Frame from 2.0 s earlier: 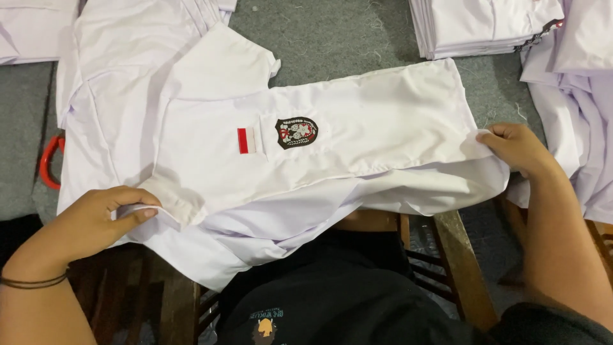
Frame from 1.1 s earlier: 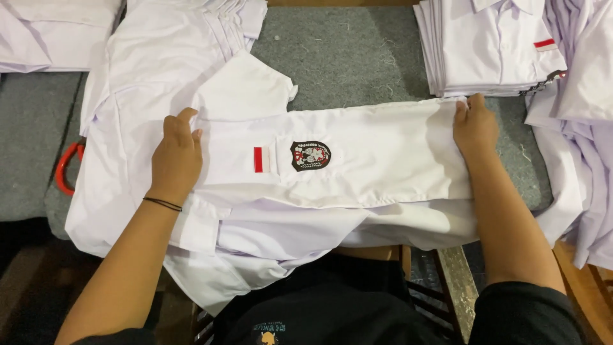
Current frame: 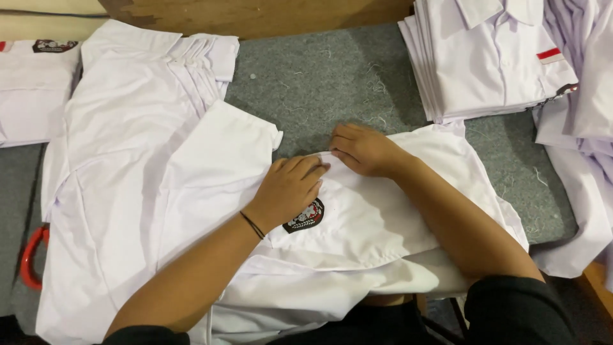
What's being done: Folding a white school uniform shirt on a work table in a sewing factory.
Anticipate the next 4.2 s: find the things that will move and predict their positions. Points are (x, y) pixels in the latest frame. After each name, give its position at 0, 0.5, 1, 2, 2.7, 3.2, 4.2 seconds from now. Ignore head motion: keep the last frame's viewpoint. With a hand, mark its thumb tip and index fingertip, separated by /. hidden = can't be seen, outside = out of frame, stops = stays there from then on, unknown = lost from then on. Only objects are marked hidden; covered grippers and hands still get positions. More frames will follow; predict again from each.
left hand: (321, 183)/(324, 170) (319, 178)/(326, 164) (322, 179)/(324, 169) (317, 183)/(326, 168) (323, 157)/(323, 144) (331, 143)/(330, 137) (328, 144)/(328, 143)
right hand: (332, 153)/(334, 149) (334, 138)/(341, 143) (323, 146)/(325, 149) (334, 141)/(334, 148) (337, 133)/(337, 136) (341, 126)/(340, 131) (331, 132)/(329, 134)

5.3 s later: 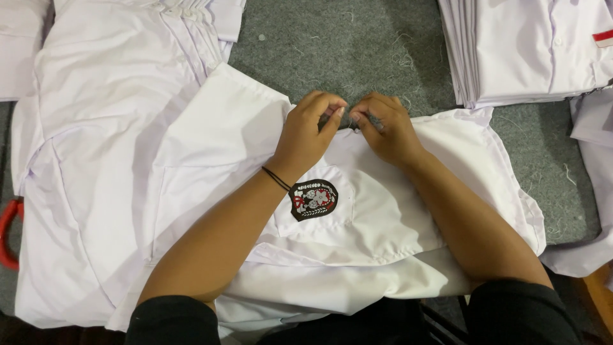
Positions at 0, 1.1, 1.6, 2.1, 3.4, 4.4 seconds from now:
left hand: (341, 108)/(344, 106) (336, 112)/(336, 113) (335, 114)/(339, 116) (342, 135)/(342, 121) (342, 137)/(344, 134) (344, 135)/(340, 130)
right hand: (354, 111)/(353, 116) (361, 110)/(359, 115) (354, 121)/(353, 114) (353, 122)/(352, 125) (360, 129)/(357, 127) (344, 129)/(340, 125)

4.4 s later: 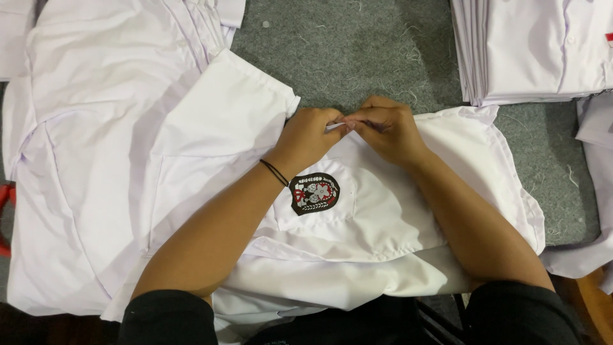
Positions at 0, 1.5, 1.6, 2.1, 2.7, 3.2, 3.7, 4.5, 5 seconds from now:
left hand: (348, 128)/(344, 123) (355, 129)/(352, 124) (358, 131)/(353, 129) (359, 138)/(353, 127) (349, 134)/(341, 141) (351, 133)/(340, 144) (351, 135)/(338, 147) (356, 133)/(345, 136) (357, 133)/(338, 142)
right hand: (349, 122)/(345, 118) (366, 119)/(369, 124) (367, 123)/(368, 125) (364, 128)/(366, 134) (355, 123)/(358, 130) (356, 128)/(358, 131) (385, 111)/(386, 117) (364, 127)/(364, 123) (367, 136)/(363, 135)

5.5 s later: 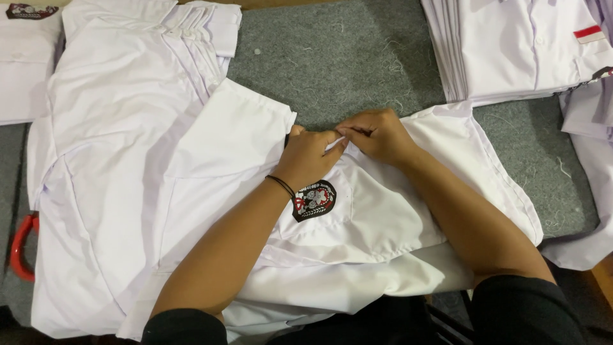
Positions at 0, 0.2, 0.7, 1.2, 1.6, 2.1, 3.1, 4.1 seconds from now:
left hand: (347, 144)/(337, 151) (344, 143)/(335, 151) (344, 142)/(338, 145) (343, 144)/(344, 143) (345, 140)/(344, 141) (342, 139)/(331, 147) (337, 142)/(331, 149) (339, 141)/(342, 131)
right hand: (341, 133)/(337, 128) (352, 134)/(350, 133) (356, 138)/(341, 117) (350, 138)/(341, 137) (358, 130)/(357, 133) (338, 130)/(335, 127) (342, 135)/(348, 140) (366, 108)/(372, 102)

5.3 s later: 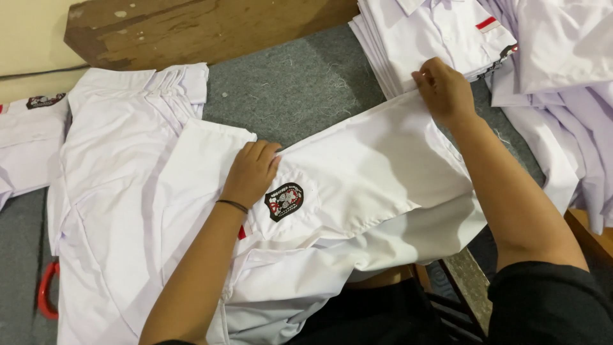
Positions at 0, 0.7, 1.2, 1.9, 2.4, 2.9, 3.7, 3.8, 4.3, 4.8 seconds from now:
white uniform shirt with badge: (290, 218) (291, 219) (278, 219) (272, 220) (278, 207) (280, 205) (295, 213) (296, 212) (293, 215) (287, 211)
left hand: (278, 158)/(280, 147) (159, 198)/(153, 203) (118, 195)/(115, 199) (154, 276)/(126, 304) (124, 262)/(119, 261) (193, 295)/(181, 256) (165, 338)/(181, 307) (179, 338)/(191, 307) (153, 239)/(132, 217) (140, 189)/(145, 183)
right hand: (418, 74)/(425, 79) (425, 90)/(423, 91) (430, 76)/(438, 89) (428, 140)/(433, 145) (455, 114)/(460, 114) (447, 166)/(459, 168) (469, 162)/(478, 170) (467, 170)/(479, 176) (447, 121)/(452, 120) (425, 92)/(434, 109)

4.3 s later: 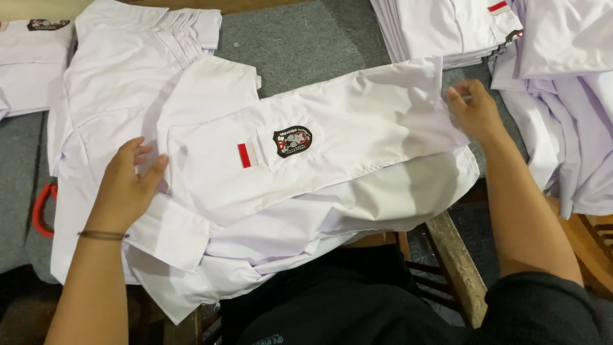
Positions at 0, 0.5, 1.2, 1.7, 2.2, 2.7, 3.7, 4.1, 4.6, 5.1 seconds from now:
left hand: (164, 158)/(142, 139) (149, 117)/(154, 114) (207, 138)/(192, 102) (287, 159)/(263, 123) (286, 156)/(265, 122) (287, 156)/(267, 122) (259, 224)/(258, 207) (305, 157)/(293, 128) (135, 165)/(125, 135) (260, 203)/(255, 170)
right hand: (452, 90)/(457, 92) (434, 64)/(441, 80) (378, 97)/(379, 88) (343, 105)/(346, 106) (376, 29)/(376, 42) (422, 53)/(419, 58) (417, 127)/(424, 110) (298, 155)/(288, 128) (386, 110)/(393, 88) (283, 179)/(269, 163)

